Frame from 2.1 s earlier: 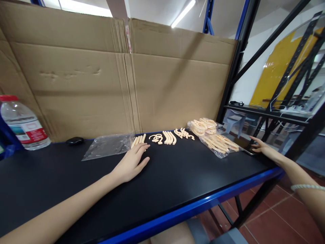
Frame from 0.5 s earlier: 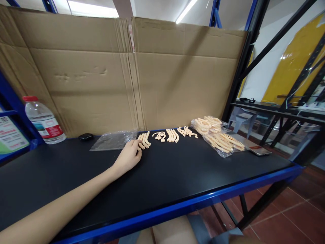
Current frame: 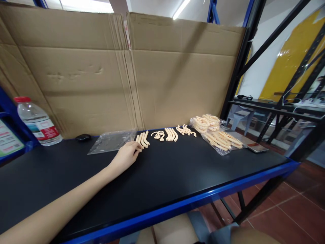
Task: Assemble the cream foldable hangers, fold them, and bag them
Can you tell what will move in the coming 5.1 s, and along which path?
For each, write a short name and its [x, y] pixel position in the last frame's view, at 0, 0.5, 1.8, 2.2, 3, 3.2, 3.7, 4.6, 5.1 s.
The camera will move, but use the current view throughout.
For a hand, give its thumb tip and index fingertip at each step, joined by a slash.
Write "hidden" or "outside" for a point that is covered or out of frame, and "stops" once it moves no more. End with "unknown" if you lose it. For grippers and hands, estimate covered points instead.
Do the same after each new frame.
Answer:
cream curved hanger arm: [138, 139] [135, 140] [137, 137] [135, 137] [133, 139] [133, 147] [138, 155] [137, 148] [136, 148]
cream hanger hook: [160, 137] [160, 137] [160, 137] [160, 137] [155, 127] [162, 138] [158, 142] [158, 143] [153, 143]
left hand: [139, 150]/[141, 150] [141, 149]/[143, 152] [144, 146]/[136, 138] [144, 146]/[141, 143] [145, 148]/[140, 146] [148, 149]/[142, 148] [153, 153]/[148, 155] [155, 152]/[149, 153] [154, 151]/[149, 152]

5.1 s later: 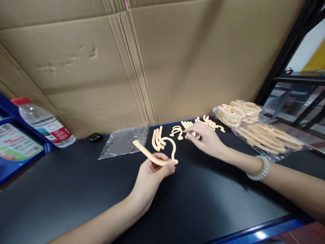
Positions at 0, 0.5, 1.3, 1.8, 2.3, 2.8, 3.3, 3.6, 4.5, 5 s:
cream curved hanger arm: [151, 157] [151, 156] [152, 155] [154, 157] [152, 156] [156, 156] [166, 167] [167, 154] [166, 158] [166, 158]
cream hanger hook: [171, 144] [171, 145] [164, 149] [163, 156] [169, 149] [177, 138] [182, 148] [181, 139] stops
cream curved hanger arm: [186, 127] [191, 130] [181, 138] [183, 146] [185, 144] [197, 150] [201, 158] [198, 149] stops
left hand: [177, 163]/[169, 161] [177, 163]/[168, 159] [174, 165]/[161, 158] [176, 170]/[166, 163] [177, 168]/[165, 162] [161, 151]/[156, 153] [160, 166]/[163, 168] [156, 161]/[164, 160] [148, 149]/[156, 150] [149, 148]/[157, 146]
right hand: [186, 137]/[182, 135] [191, 125]/[188, 126] [180, 156]/[178, 149] [178, 166]/[176, 160] [176, 167]/[181, 163] [203, 149]/[202, 146] [207, 156]/[208, 155] [204, 149]/[206, 150] [206, 132]/[207, 135] [202, 128]/[203, 131]

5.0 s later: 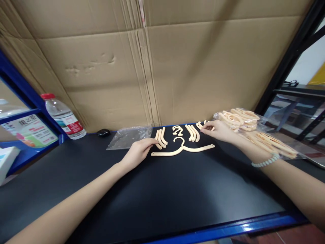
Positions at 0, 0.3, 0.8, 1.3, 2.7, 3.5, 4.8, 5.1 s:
cream curved hanger arm: [157, 139] [157, 139] [157, 139] [154, 138] [156, 157] [159, 160] stops
cream hanger hook: [179, 130] [179, 130] [177, 129] [175, 128] [179, 140] [170, 143] [174, 143] [175, 143]
left hand: [152, 145]/[159, 144] [154, 146]/[162, 146] [154, 147]/[162, 147] [156, 145]/[160, 148] [175, 161]/[167, 162] [179, 167]/[171, 168] stops
right hand: [202, 130]/[202, 133] [190, 132]/[187, 131] [178, 130]/[176, 131] [170, 129]/[170, 127] [181, 155]/[183, 155] [177, 159]/[182, 162] [175, 161]/[184, 163] [176, 162]/[185, 162]

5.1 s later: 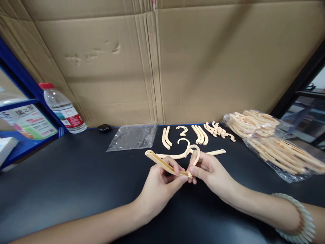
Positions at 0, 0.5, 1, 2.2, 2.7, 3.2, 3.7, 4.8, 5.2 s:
cream curved hanger arm: [166, 165] [166, 157] [163, 157] [166, 156] [164, 158] [171, 153] [182, 164] [180, 158] [179, 158]
cream hanger hook: [195, 153] [190, 151] [185, 146] [172, 156] [175, 153] [184, 135] [192, 146] [191, 142] [191, 142]
cream curved hanger arm: [198, 134] [198, 134] [198, 133] [194, 144] [195, 147] [208, 153] [209, 160] [208, 157] [208, 156]
left hand: [191, 175]/[178, 175] [188, 171]/[179, 166] [185, 167]/[174, 162] [185, 169]/[173, 164] [186, 170]/[172, 166] [171, 151]/[163, 151] [165, 163]/[162, 162] [162, 157]/[166, 153] [160, 156]/[165, 152]
right hand: [184, 170]/[194, 170] [182, 166]/[190, 169] [197, 141]/[195, 141] [188, 163]/[187, 157] [187, 170]/[192, 165] [218, 155]/[215, 149] [218, 158]/[219, 157] [225, 155]/[216, 146] [224, 154]/[219, 150]

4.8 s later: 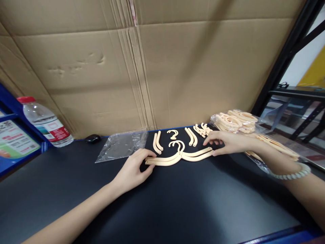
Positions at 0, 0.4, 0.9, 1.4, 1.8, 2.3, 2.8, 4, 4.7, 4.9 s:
cream curved hanger arm: [155, 144] [155, 144] [155, 144] [155, 144] [155, 144] [155, 144] [151, 145] [157, 164] [159, 177] [160, 178]
cream hanger hook: [174, 134] [174, 134] [174, 134] [174, 134] [174, 134] [174, 134] [172, 135] [190, 150] [185, 152] [186, 153]
left hand: [152, 163]/[156, 159] [150, 163]/[155, 158] [149, 159]/[155, 155] [149, 157]/[154, 153] [148, 153]/[156, 149] [143, 150]/[157, 147] [149, 151]/[155, 152] [171, 170]/[164, 167] [175, 176]/[177, 179] [176, 179]/[179, 179]
right hand: [211, 155]/[204, 147] [211, 154]/[208, 151] [210, 150]/[207, 148] [215, 137]/[216, 140] [211, 136]/[210, 139] [177, 135]/[177, 136] [170, 136]/[170, 137] [186, 163]/[186, 155] [182, 166]/[183, 169] [181, 168]/[187, 169]

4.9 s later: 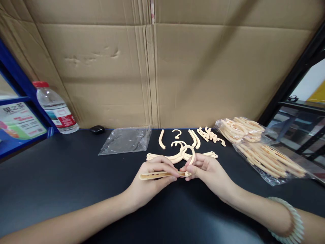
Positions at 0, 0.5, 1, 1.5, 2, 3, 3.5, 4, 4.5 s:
cream curved hanger arm: [161, 175] [163, 174] [161, 162] [159, 159] [157, 157] [158, 158] [156, 160] [159, 158] [160, 153]
cream hanger hook: [190, 153] [193, 156] [190, 153] [180, 149] [178, 148] [174, 155] [166, 160] [172, 154] [185, 132]
cream curved hanger arm: [193, 138] [193, 138] [193, 138] [193, 138] [193, 136] [189, 148] [192, 151] [193, 151] [205, 152]
left hand: [178, 177]/[181, 178] [178, 177]/[181, 178] [178, 170]/[174, 167] [179, 172]/[170, 161] [177, 170]/[168, 159] [179, 170]/[168, 162] [180, 174]/[169, 169] [179, 173]/[170, 161] [158, 153]/[153, 154]
right hand: [184, 167]/[189, 169] [184, 168]/[192, 170] [182, 165]/[189, 169] [186, 157]/[182, 155] [193, 143]/[191, 145] [184, 167]/[183, 161] [183, 173]/[187, 169] [181, 171]/[188, 165] [211, 155]/[210, 152]

